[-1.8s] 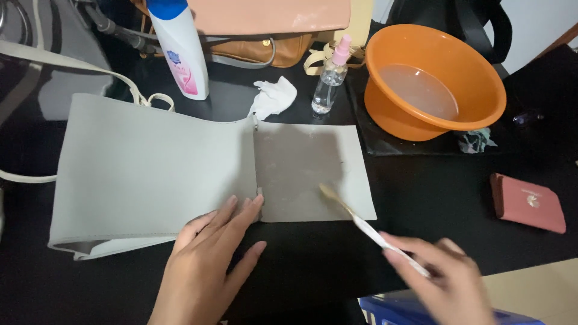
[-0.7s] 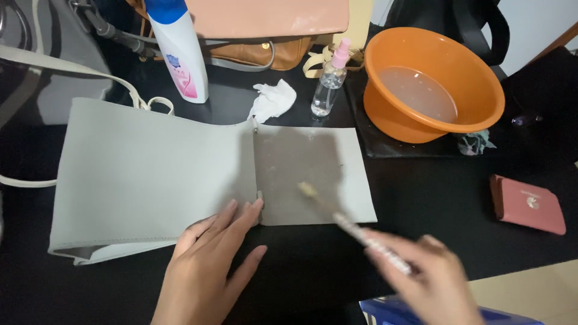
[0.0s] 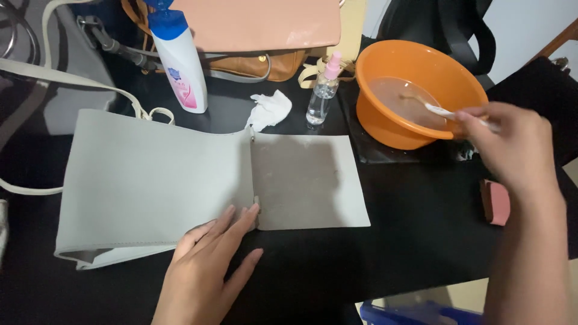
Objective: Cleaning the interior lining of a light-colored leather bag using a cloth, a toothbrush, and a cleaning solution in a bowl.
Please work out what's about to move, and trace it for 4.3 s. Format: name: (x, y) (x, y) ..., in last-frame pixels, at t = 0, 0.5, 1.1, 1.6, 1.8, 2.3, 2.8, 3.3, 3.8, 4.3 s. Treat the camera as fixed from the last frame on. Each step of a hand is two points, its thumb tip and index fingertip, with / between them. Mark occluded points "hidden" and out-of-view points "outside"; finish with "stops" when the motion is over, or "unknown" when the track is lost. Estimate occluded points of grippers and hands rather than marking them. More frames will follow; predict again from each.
white and tan toothbrush: (443, 112) (467, 91) (364, 174) (352, 189) (371, 185) (328, 195) (313, 180) (316, 180) (336, 188) (300, 177)
right hand: (461, 116)/(460, 121) (487, 94)/(484, 101) (387, 187)/(378, 176) (369, 207)/(363, 201) (381, 212)/(374, 203) (343, 214)/(340, 207) (322, 196)/(321, 194) (319, 205)/(322, 202) (347, 206)/(344, 207) (305, 207)/(299, 172)

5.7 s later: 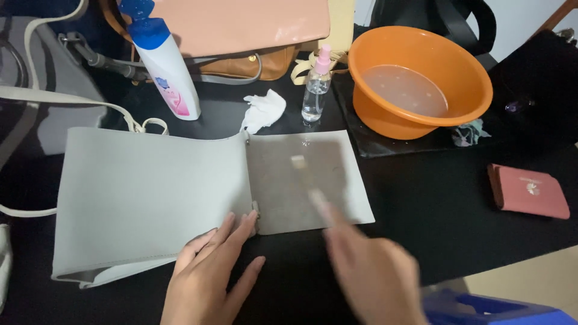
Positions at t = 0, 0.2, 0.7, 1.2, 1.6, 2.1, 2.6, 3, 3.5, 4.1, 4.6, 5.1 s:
white and tan toothbrush: (321, 204) (347, 206) (355, 222) (377, 234) (295, 262) (299, 269) (352, 254) (344, 251) (289, 262) (293, 245) (285, 237) (281, 225)
right hand: (323, 235)/(318, 214) (348, 241)/(349, 207) (307, 265)/(304, 223) (382, 276)/(380, 232) (309, 288)/(315, 233) (353, 312)/(360, 282) (344, 268)/(347, 225) (360, 261)/(356, 215) outside/(256, 303) (293, 292)/(298, 245) (296, 278)/(300, 235) (291, 260)/(294, 227)

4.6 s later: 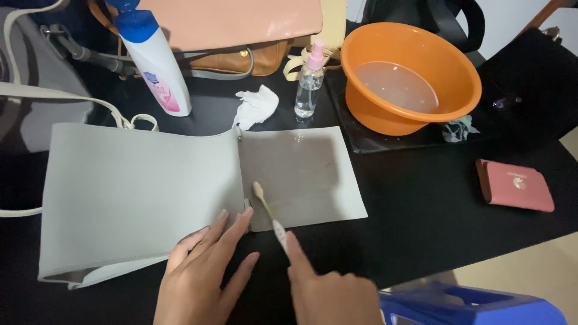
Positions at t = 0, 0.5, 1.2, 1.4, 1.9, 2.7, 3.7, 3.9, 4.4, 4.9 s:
white and tan toothbrush: (280, 233) (275, 221) (340, 184) (315, 179) (307, 170) (266, 185) (439, 85) (462, 78) (340, 166) (271, 199)
right hand: (291, 274)/(294, 231) (286, 257)/(289, 223) (349, 206)/(326, 181) (327, 214)/(313, 183) (314, 207)/(305, 171) (276, 206)/(272, 218) (452, 77)/(450, 83) (485, 70)/(471, 107) (365, 176)/(347, 163) (285, 228)/(271, 200)

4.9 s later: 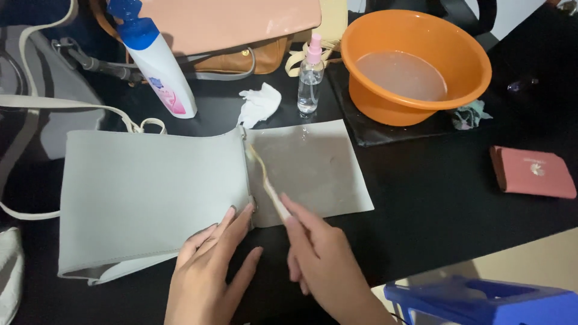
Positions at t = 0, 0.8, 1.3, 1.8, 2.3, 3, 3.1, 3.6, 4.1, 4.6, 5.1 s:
white and tan toothbrush: (274, 196) (435, 85) (452, 77) (290, 206) (275, 233) (279, 223) (279, 220) (301, 189) (272, 208) (300, 254) (306, 254)
left hand: (255, 252)/(250, 211) (255, 252)/(246, 222) (255, 252)/(245, 220) (254, 251)/(245, 220) (255, 249)/(247, 218) (244, 248)/(249, 219) stops
right hand: (288, 224)/(275, 197) (456, 70)/(453, 95) (506, 74)/(461, 80) (324, 225)/(303, 208) (288, 275)/(279, 234) (298, 261)/(288, 221) (298, 255)/(284, 219) (303, 235)/(297, 195) (288, 254)/(280, 216) (332, 311)/(312, 253) (334, 313)/(324, 263)

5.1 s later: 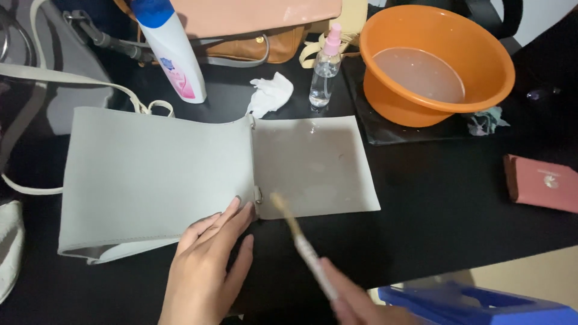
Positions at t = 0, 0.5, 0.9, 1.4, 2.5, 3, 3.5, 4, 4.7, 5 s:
white and tan toothbrush: (306, 250) (299, 249) (437, 205) (462, 156) (451, 156) stops
small gray-green cloth: (486, 121) (486, 121) (486, 121) (486, 121) (345, 103) (323, 121) (320, 147) (318, 160) (323, 186) (328, 188)
right hand: (332, 312)/(324, 260) (378, 312)/(365, 259) (472, 256)/(458, 217) (471, 175)/(466, 169) (361, 101)/(357, 95) (341, 131)/(321, 121) (343, 156)/(322, 150) (345, 173)/(320, 164) (347, 204)/(320, 188) (338, 211)/(323, 188)

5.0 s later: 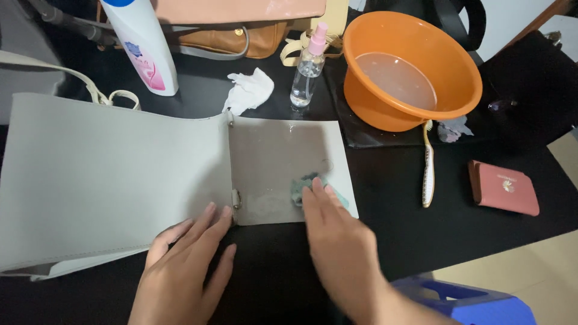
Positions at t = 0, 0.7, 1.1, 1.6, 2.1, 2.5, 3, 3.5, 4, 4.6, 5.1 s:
small gray-green cloth: (312, 192) (269, 201) (256, 203) (263, 201) (255, 198) (300, 124) (235, 134) (253, 200) (268, 129) (356, 144) (394, 77)
right hand: (321, 217)/(306, 192) (272, 225)/(261, 200) (289, 228)/(258, 204) (267, 227)/(252, 205) (290, 216)/(259, 196) (315, 124)/(303, 110) (247, 145)/(233, 130) (276, 211)/(246, 207) (297, 147)/(266, 142) (376, 136)/(363, 126) (417, 72)/(402, 77)

